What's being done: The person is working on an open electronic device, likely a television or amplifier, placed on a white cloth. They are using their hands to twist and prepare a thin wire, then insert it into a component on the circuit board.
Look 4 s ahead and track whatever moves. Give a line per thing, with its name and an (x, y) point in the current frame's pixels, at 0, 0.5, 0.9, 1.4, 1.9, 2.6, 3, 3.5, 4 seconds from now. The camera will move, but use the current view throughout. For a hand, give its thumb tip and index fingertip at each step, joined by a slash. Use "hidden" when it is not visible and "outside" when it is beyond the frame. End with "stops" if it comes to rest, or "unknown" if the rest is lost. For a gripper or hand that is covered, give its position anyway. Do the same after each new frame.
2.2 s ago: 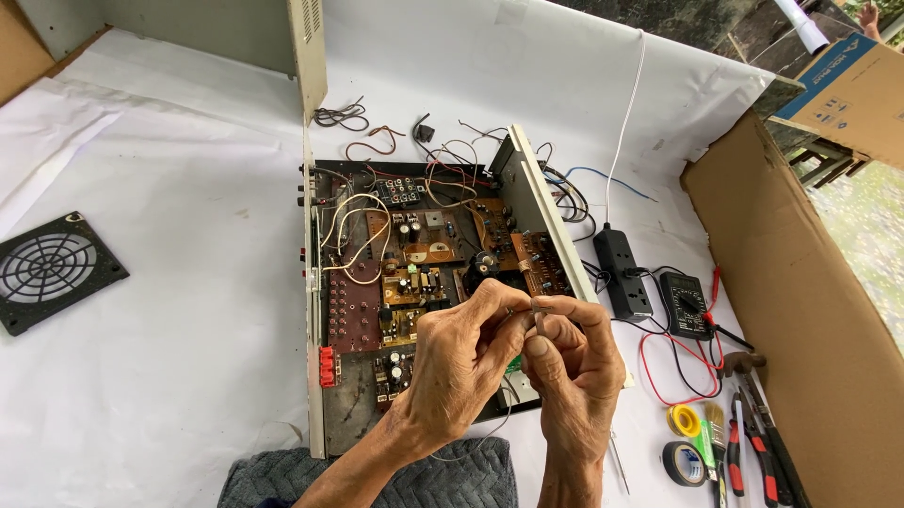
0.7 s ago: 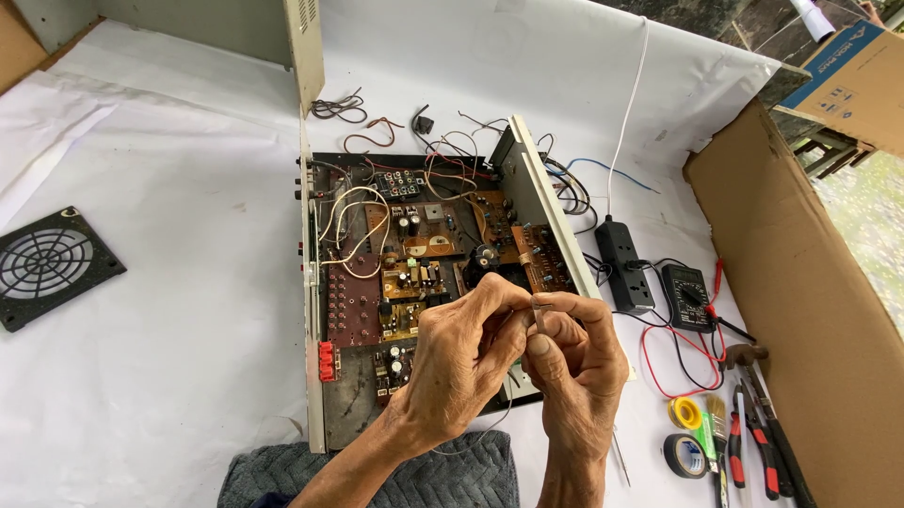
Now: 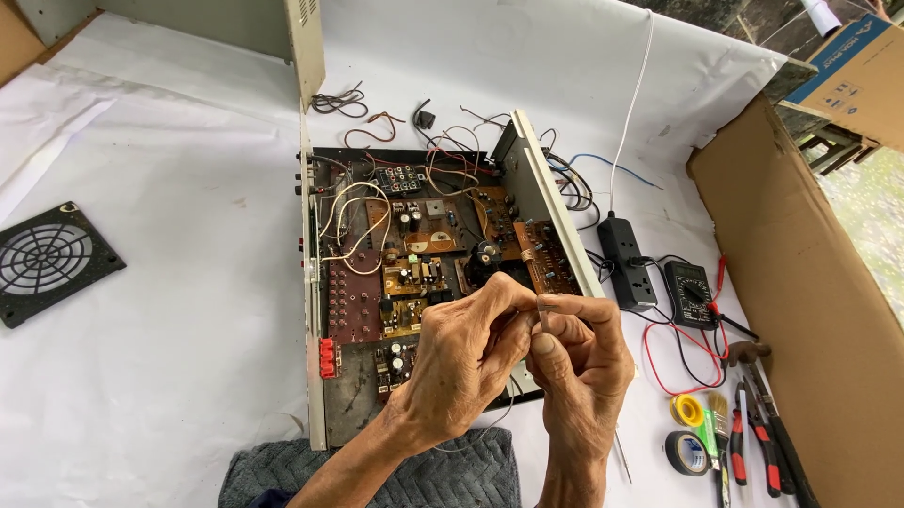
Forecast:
thin gray wire: (508, 406) (508, 406) (510, 405) (510, 404) (507, 404) (503, 403) (502, 402) (503, 397) (541, 299)

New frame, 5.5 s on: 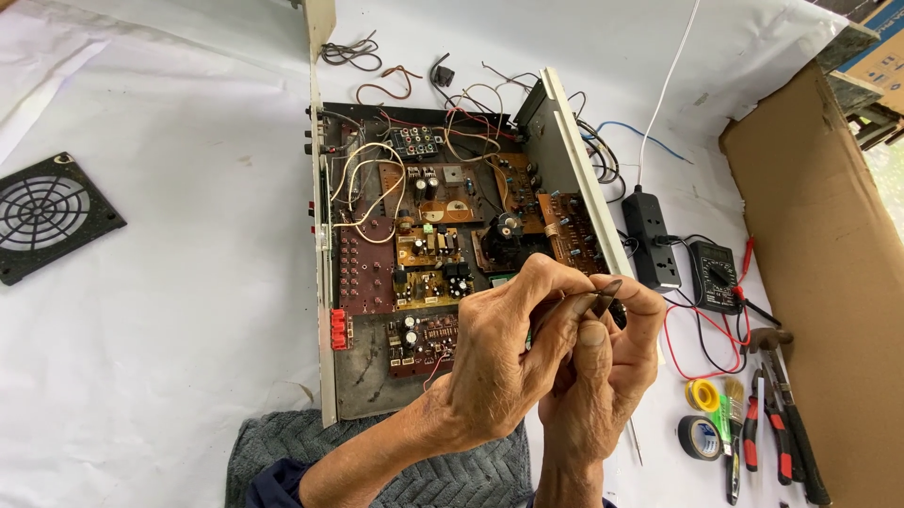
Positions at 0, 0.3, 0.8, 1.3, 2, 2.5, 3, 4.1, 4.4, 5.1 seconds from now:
small metal knife blade: (603, 301) (604, 300) (601, 298) (598, 301) (580, 310) (576, 305) (575, 306) (579, 304) stops
thin gray wire: (592, 292) (592, 293) (591, 291) (592, 292) (562, 399) (557, 400) (555, 399) (542, 405) stops
left hand: (588, 300)/(591, 292) (582, 298)/(589, 296) (585, 298)/(590, 295) (587, 299)/(588, 292) (578, 304)/(576, 300) (574, 299)/(570, 298) (570, 299)/(567, 299) (573, 295)/(574, 303) stops
right hand: (594, 319)/(600, 293) (595, 319)/(599, 294) (595, 319)/(600, 293) (594, 320)/(599, 291) (585, 330)/(581, 293) stops

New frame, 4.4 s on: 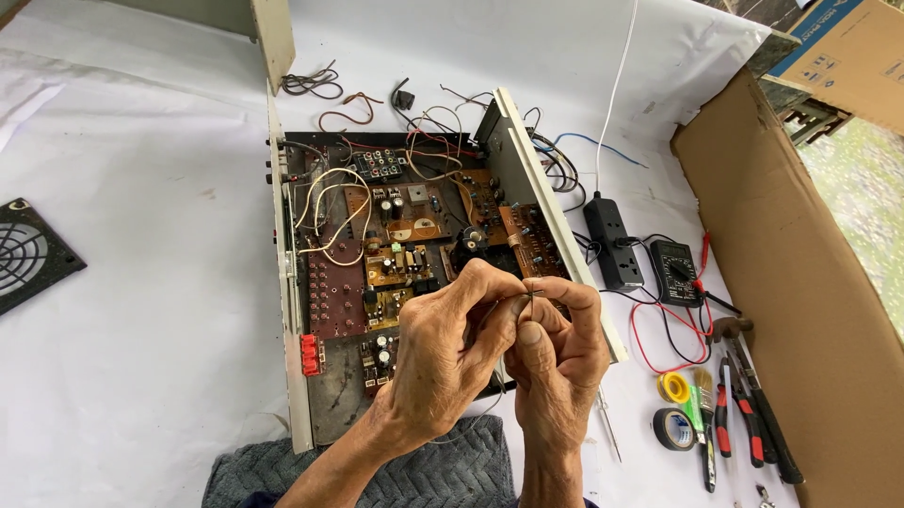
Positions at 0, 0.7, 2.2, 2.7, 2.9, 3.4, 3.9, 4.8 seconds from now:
thin gray wire: (494, 404) (495, 399) (490, 390) stops

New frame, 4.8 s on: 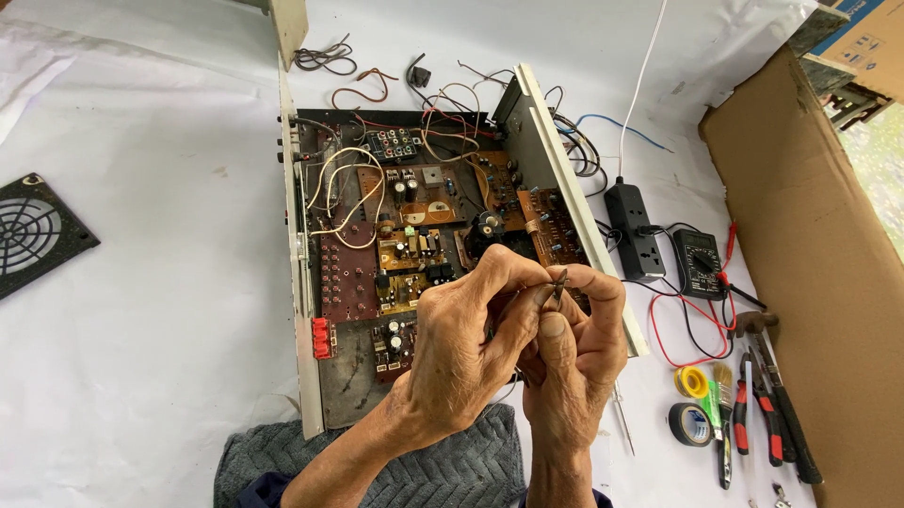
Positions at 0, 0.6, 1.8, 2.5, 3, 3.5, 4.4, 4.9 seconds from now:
small metal knife blade: (558, 291) (558, 291) (563, 290) (568, 292) (576, 294) (577, 294) (585, 299) (597, 305)
thin gray wire: (508, 391) (508, 388) (551, 283) (555, 284) (556, 284) (557, 285) (561, 286) (563, 290)
right hand: (555, 317)/(557, 281) (555, 316)/(557, 283) (559, 315)/(558, 282) (561, 313)/(561, 283) (567, 323)/(567, 284) (568, 320)/(565, 287) (577, 328)/(584, 289) (595, 322)/(588, 281)

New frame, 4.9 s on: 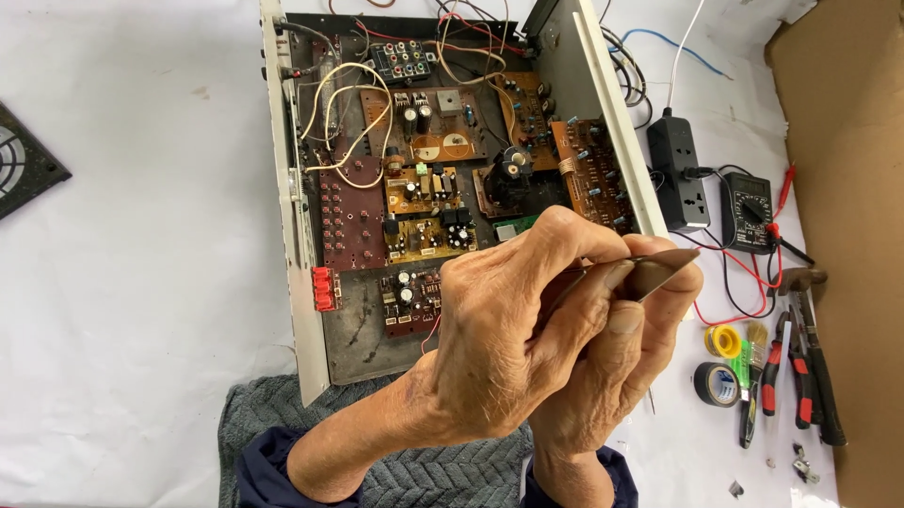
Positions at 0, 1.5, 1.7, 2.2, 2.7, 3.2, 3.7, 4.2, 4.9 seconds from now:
small metal knife blade: (657, 272) (673, 281) (677, 280) (671, 281) (672, 281) (667, 280) (665, 278) (640, 249) (591, 235)
thin gray wire: (631, 260) (627, 262) (630, 262) (629, 261) (629, 261) (628, 258) (629, 258) (605, 240) (543, 403)
left hand: (613, 262)/(614, 271) (615, 272)/(620, 264) (618, 275)/(622, 267) (614, 270)/(623, 266) (626, 276)/(625, 264) (605, 265)/(612, 271) (608, 264)/(619, 265) (601, 246)/(605, 246) (589, 226)/(586, 232)
right hand: (652, 293)/(649, 241) (689, 290)/(677, 252) (694, 293)/(688, 252) (691, 291)/(673, 251) (685, 294)/(675, 253) (687, 288)/(677, 254) (690, 286)/(674, 251) (632, 279)/(646, 231) (590, 263)/(588, 219)

